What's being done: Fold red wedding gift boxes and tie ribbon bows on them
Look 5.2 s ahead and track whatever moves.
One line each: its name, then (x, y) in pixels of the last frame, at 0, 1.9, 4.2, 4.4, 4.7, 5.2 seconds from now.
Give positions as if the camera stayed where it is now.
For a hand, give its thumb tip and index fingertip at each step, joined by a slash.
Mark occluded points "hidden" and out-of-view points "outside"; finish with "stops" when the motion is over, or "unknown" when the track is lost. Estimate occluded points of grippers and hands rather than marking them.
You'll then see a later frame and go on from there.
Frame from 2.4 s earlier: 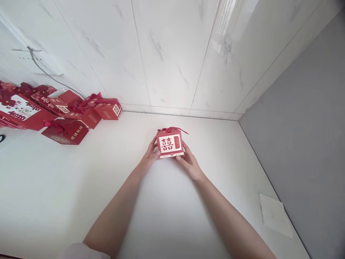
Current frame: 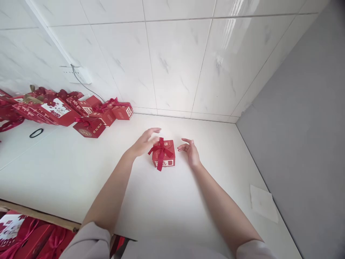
right hand: (193, 140)/(182, 140) (185, 150)/(183, 150) (184, 153)/(183, 153) (183, 153)/(182, 153) (182, 153)/(181, 153) (179, 153)/(178, 153)

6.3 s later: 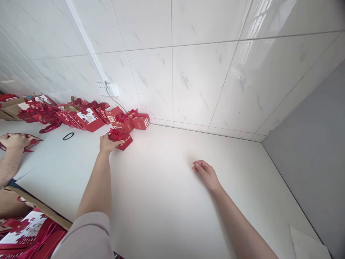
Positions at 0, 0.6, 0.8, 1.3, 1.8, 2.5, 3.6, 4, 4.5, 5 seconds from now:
red gift box with round gold emblem and ribbon bow: (121, 139) (172, 155) (172, 155) (186, 157) (177, 168) (173, 171) (174, 174) stops
left hand: (126, 141)/(113, 132) (154, 150)/(150, 144) (157, 151)/(159, 148) (172, 161)/(175, 157) (167, 157)/(172, 156) (166, 171)/(174, 159) (174, 168)/(171, 165) (175, 172)/(172, 168) stops
right hand: (197, 163)/(194, 165) (199, 163)/(195, 162) (199, 162)/(195, 159) (204, 162)/(202, 150) (206, 161)/(192, 162) (173, 197)/(168, 182) (185, 177)/(187, 193) (197, 168)/(185, 167) (186, 181)/(186, 176) (185, 190)/(184, 189)

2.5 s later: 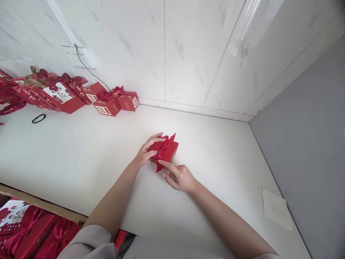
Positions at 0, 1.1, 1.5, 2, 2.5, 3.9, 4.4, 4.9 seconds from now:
red gift box with round gold emblem and ribbon bow: (164, 152) (165, 155) (165, 157) (165, 156) (166, 156) (165, 161) (166, 157) (170, 158)
left hand: (157, 152)/(165, 140) (166, 149)/(162, 146) (167, 153)/(163, 149) (165, 148)/(164, 148) (167, 150)/(164, 149) (160, 152)/(153, 158) (156, 149)/(149, 154) (163, 146)/(160, 150)
right hand: (165, 176)/(159, 162) (176, 157)/(178, 171) (188, 148)/(177, 147) (177, 160)/(178, 155) (177, 168)/(176, 167) (167, 144)/(177, 152) (178, 147)/(179, 155) (177, 146)/(185, 156)

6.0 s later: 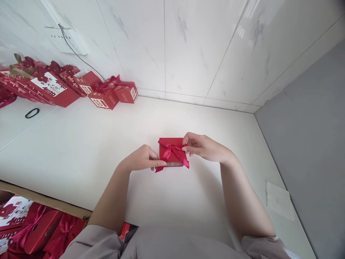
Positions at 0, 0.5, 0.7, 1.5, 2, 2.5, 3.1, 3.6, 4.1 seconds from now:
left hand: (166, 163)/(156, 171) (158, 164)/(154, 170) (161, 163)/(151, 169) (162, 162)/(159, 170) (161, 163)/(159, 171) (156, 175)/(155, 178) (170, 143)/(166, 137) (178, 150)/(174, 142) (177, 151)/(177, 150)
right hand: (185, 148)/(186, 148) (184, 151)/(188, 154) (183, 155)/(189, 157) (183, 146)/(189, 152) (183, 146)/(189, 152) (185, 139)/(190, 148) (183, 145)/(187, 152) (182, 145)/(190, 151) (181, 145)/(186, 149)

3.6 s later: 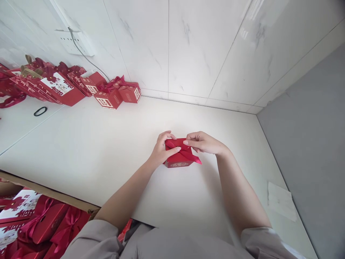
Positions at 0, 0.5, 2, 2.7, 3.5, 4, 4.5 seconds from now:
left hand: (180, 148)/(176, 140) (179, 149)/(179, 148) (167, 139)/(167, 145) (169, 143)/(169, 143) (172, 150)/(170, 151) (172, 149)/(168, 149) (173, 154)/(172, 151)
right hand: (184, 142)/(192, 149) (183, 142)/(188, 147) (187, 143)/(191, 147) (194, 157)/(198, 155) (197, 160)/(195, 162) (194, 159)/(200, 165) (194, 157)/(199, 165)

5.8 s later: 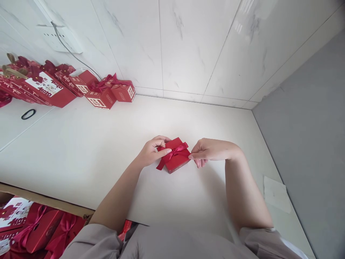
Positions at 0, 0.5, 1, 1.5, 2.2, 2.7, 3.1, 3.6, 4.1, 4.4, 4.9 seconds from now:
red gift box with round gold emblem and ribbon bow: (175, 155) (175, 154) (174, 156) (176, 155) (177, 155) (177, 155) (177, 150) (178, 140) (178, 127) (175, 122) (178, 122)
left hand: (171, 150)/(160, 153) (168, 145)/(165, 147) (165, 160)/(153, 166) (167, 151)/(161, 160) (167, 155)/(159, 163) (152, 165)/(156, 141) (172, 167)/(174, 140) (171, 153)/(169, 129) (175, 137)/(169, 115) (173, 135)/(170, 117) (168, 125)/(170, 119)
right hand: (191, 159)/(202, 167) (188, 142)/(192, 146) (188, 152)/(188, 150) (190, 157)/(193, 155) (187, 150)/(193, 154) (214, 133)/(207, 134) (217, 146)/(204, 131) (188, 158)/(185, 133) (183, 137)/(182, 124) (183, 135)/(185, 118) (186, 129)/(187, 116)

